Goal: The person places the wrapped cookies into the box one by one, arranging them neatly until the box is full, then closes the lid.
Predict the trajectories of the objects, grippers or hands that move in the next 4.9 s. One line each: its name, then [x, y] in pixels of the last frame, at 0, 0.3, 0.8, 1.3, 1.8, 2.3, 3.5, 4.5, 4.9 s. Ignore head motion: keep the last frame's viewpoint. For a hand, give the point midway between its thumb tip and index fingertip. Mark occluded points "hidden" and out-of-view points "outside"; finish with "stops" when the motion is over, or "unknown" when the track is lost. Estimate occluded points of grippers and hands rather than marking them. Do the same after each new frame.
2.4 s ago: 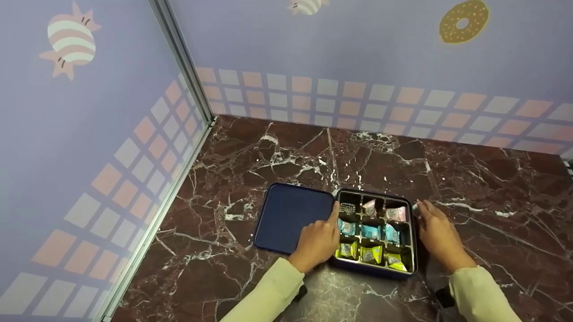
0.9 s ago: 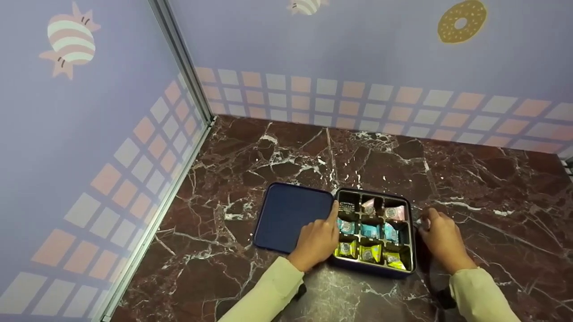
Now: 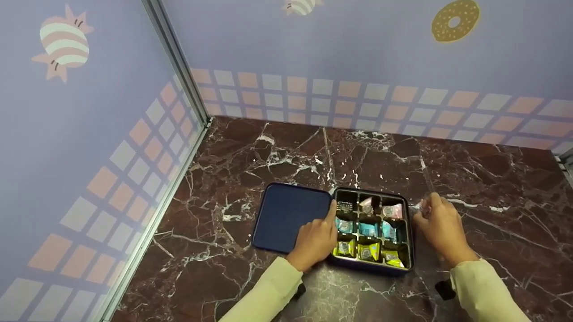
pink wrapped cookie: [422, 207] [414, 206] [400, 203] [388, 205] [378, 202] [361, 201] [346, 205] stops
left hand: [332, 207] [331, 207] [331, 207] [331, 207] [331, 207] [331, 207] [330, 207] [321, 209] [318, 232]
right hand: [420, 208] [413, 207] [398, 204] [388, 202] [378, 202] [359, 199] [352, 197] [372, 210] [382, 215]

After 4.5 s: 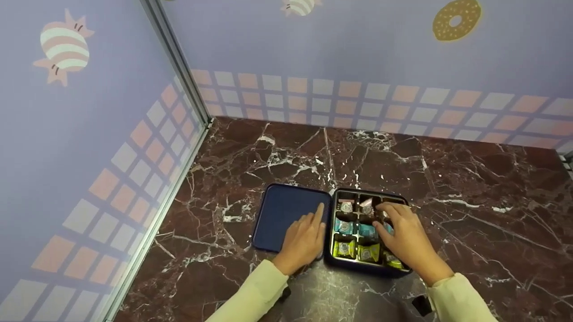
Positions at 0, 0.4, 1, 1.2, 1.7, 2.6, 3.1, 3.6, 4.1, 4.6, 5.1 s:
dark blue square tin lid: [291, 220] [291, 220] [291, 220] [292, 221] [289, 215] [288, 199] [296, 191] [297, 184] [302, 182] [313, 183] [322, 188]
left hand: [320, 210] [318, 233] [320, 241] [320, 240] [314, 235] [299, 204] [295, 198] [288, 193] [289, 193] [299, 193] [305, 195]
right hand: [372, 211] [382, 216] [393, 212] [391, 214] [389, 215] [389, 216] [389, 217] [389, 217] [392, 217] stops

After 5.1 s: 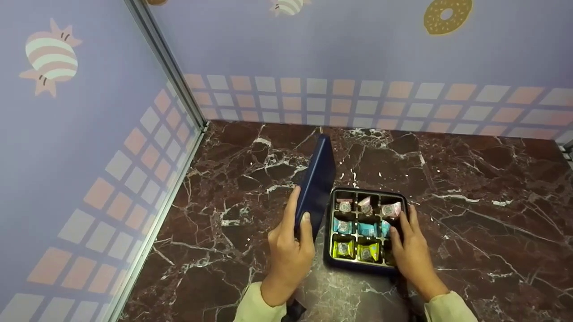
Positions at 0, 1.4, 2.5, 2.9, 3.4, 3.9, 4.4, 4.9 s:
dark blue square tin lid: [316, 190] [349, 199] [364, 196] [371, 199] [371, 210] [372, 223] stops
left hand: [299, 197] [325, 202] [332, 202] [335, 209] [335, 225] [334, 238] stops
right hand: [392, 214] [381, 212] [382, 218] [384, 227] [389, 235] [391, 243] stops

